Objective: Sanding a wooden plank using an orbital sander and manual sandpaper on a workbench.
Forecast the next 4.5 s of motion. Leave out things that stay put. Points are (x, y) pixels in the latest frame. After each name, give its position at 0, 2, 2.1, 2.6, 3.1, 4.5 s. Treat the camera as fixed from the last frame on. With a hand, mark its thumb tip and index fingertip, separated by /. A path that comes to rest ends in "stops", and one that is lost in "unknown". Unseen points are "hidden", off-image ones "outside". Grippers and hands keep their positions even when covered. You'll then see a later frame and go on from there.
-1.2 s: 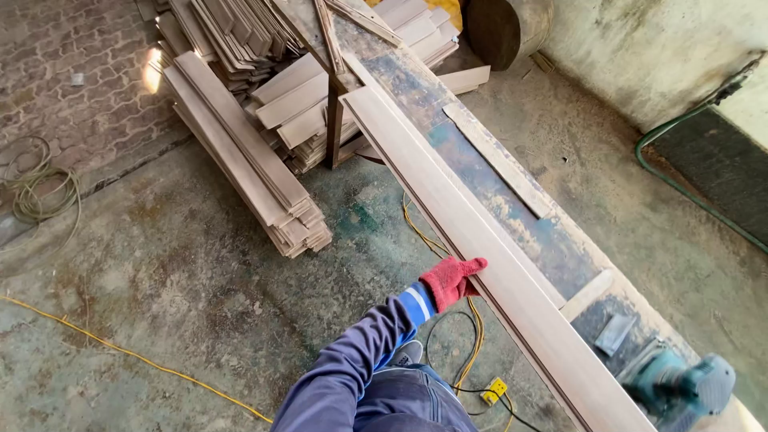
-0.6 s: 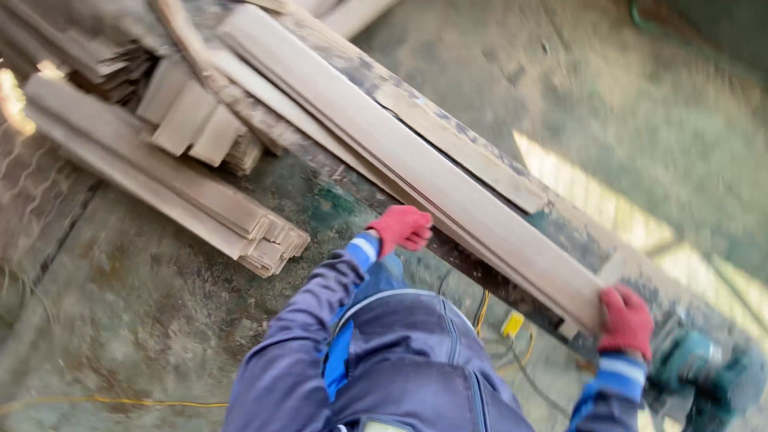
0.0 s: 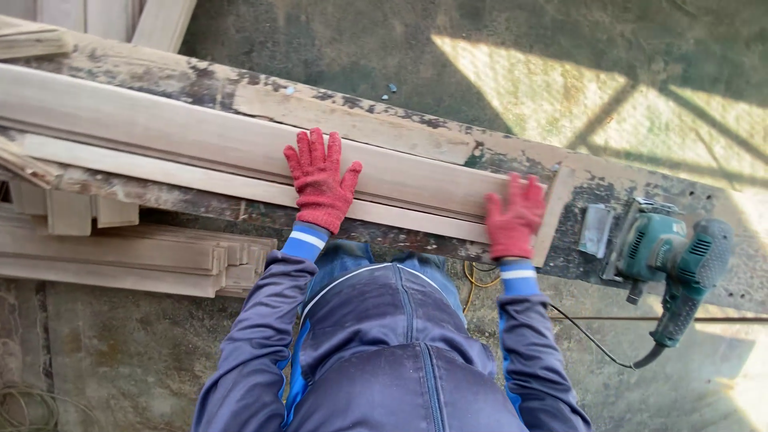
long pale grooved wooden plank: (258, 146) (338, 139) stops
teal corded orbital sander: (670, 258) (524, 238) (443, 267) (334, 202) (314, 177) (163, 160)
left hand: (357, 165)/(333, 135) (477, 330)/(481, 323) (463, 322)/(466, 308) (404, 205)/(420, 198) (391, 170)/(395, 163) (225, 149)/(261, 145)
right hand: (489, 197)/(513, 174) (543, 277)/(541, 268) (493, 280)/(496, 272) (393, 228)/(395, 215) (360, 207)/(364, 180) (209, 179)/(229, 160)

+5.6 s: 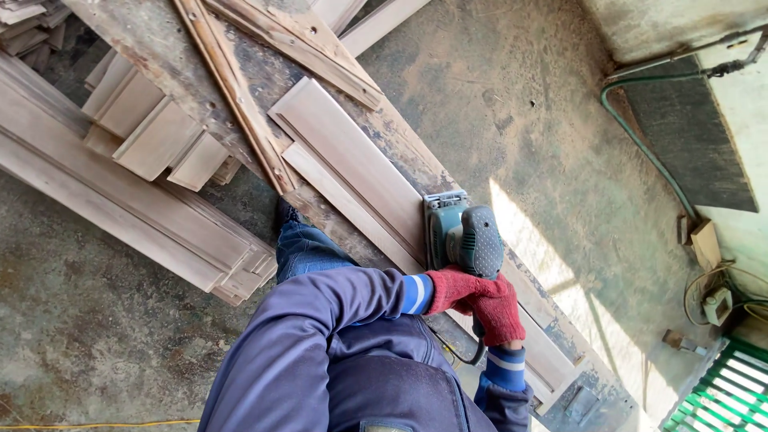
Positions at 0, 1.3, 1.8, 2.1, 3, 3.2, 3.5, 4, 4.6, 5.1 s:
teal corded orbital sander: (466, 238) (328, 190) (339, 178) (349, 189) (355, 189) (376, 215) (409, 239) (355, 219) (334, 183) (329, 200)
left hand: (497, 289)/(493, 291) (385, 220)/(389, 213) (385, 215)/(391, 210) (396, 225)/(402, 222) (404, 229)/(409, 225) (422, 256)/(427, 253) (444, 284)/(447, 284) (403, 261)/(407, 257) (381, 226)/(388, 218) (383, 240)/(389, 232)
right hand: (468, 286)/(470, 291) (330, 232)/(355, 216) (351, 220)/(371, 209) (355, 238)/(379, 228) (354, 232)/(380, 225) (387, 253)/(400, 250) (417, 283)/(425, 278) (369, 258)/(386, 248) (347, 224)/(364, 213) (339, 239)/(359, 226)

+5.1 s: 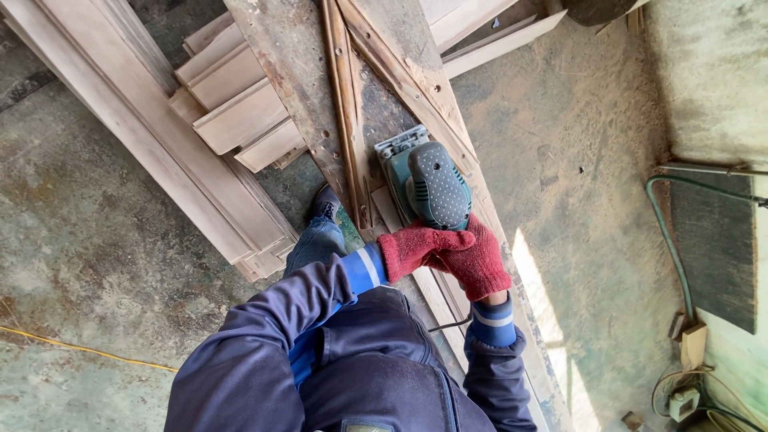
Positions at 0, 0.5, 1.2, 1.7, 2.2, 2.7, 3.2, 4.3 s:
teal corded orbital sander: (426, 184) (463, 213) (487, 289) (482, 290) (453, 210) (421, 122) (411, 132) (505, 342)
left hand: (463, 241)/(465, 235) (484, 273)/(486, 271) (499, 351)/(494, 347) (489, 355)/(485, 346) (475, 265)/(472, 270) (443, 186)/(446, 185) (402, 176)/(408, 184) (495, 388)/(495, 382)
right hand: (431, 226)/(446, 219) (457, 258)/(465, 258) (474, 331)/(472, 331) (467, 330)/(467, 337) (450, 247)/(452, 253) (423, 166)/(430, 175) (422, 183)/(423, 184) (513, 393)/(507, 381)

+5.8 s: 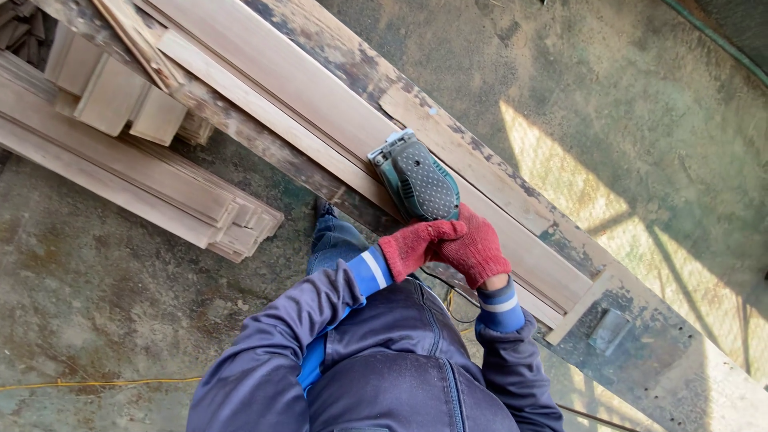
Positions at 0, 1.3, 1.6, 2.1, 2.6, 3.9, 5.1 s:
teal corded orbital sander: (415, 180) (483, 219) (417, 169) (374, 136) (463, 204) (543, 271) (561, 285)
left hand: (456, 230)/(461, 226) (521, 273)/(518, 271) (464, 207)/(465, 212) (417, 167)/(418, 178) (498, 248)/(490, 249) (577, 328)/(552, 311) (608, 348)/(588, 340)
right hand: (436, 225)/(444, 222) (493, 270)/(502, 270) (439, 219)/(445, 220) (408, 181)/(409, 185) (496, 246)/(486, 241) (549, 318)/(547, 311) (557, 336)/(570, 331)

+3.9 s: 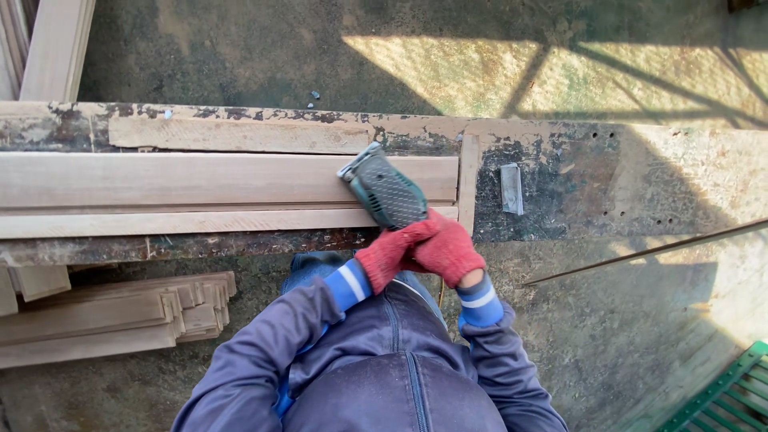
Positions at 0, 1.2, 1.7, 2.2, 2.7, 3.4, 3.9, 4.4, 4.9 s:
teal corded orbital sander: (386, 192) (425, 190) (306, 197) (375, 195) (469, 201) (385, 204) (469, 189) (424, 194) (321, 194)
left hand: (437, 227)/(429, 221) (479, 227)/(477, 227) (386, 193)/(388, 202) (440, 211)/(449, 218) (518, 244)/(519, 245) (458, 224)/(450, 223) (529, 230)/(510, 237) (478, 234)/(472, 236) (373, 227)/(389, 226)
right hand: (415, 232)/(416, 225) (450, 240)/(464, 227) (349, 224)/(349, 203) (412, 236)/(412, 221) (504, 261)/(506, 249) (427, 243)/(430, 225) (493, 241)/(497, 235) (450, 247)/(459, 236) (343, 234)/(357, 229)

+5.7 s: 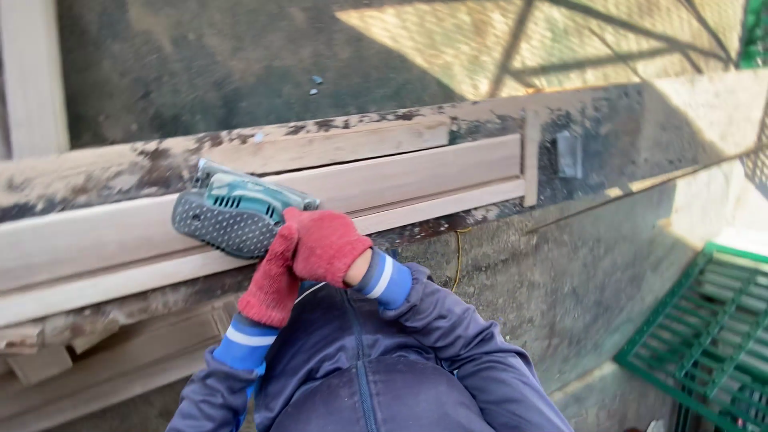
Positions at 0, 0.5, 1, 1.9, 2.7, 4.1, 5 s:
teal corded orbital sander: (240, 212) (361, 192) (456, 182) (507, 179) (536, 176) (331, 190) (293, 207)
left hand: (302, 224)/(319, 221) (450, 207)/(415, 223) (522, 212)/(495, 211) (575, 217)/(540, 223) (592, 218)/(557, 231) (389, 230)/(381, 226) (353, 226)/(371, 223)
right hand: (288, 238)/(299, 234) (399, 223)/(395, 217) (469, 228)/(463, 217) (504, 233)/(508, 219) (528, 235)/(528, 224) (351, 249)/(347, 236) (341, 249)/(344, 231)

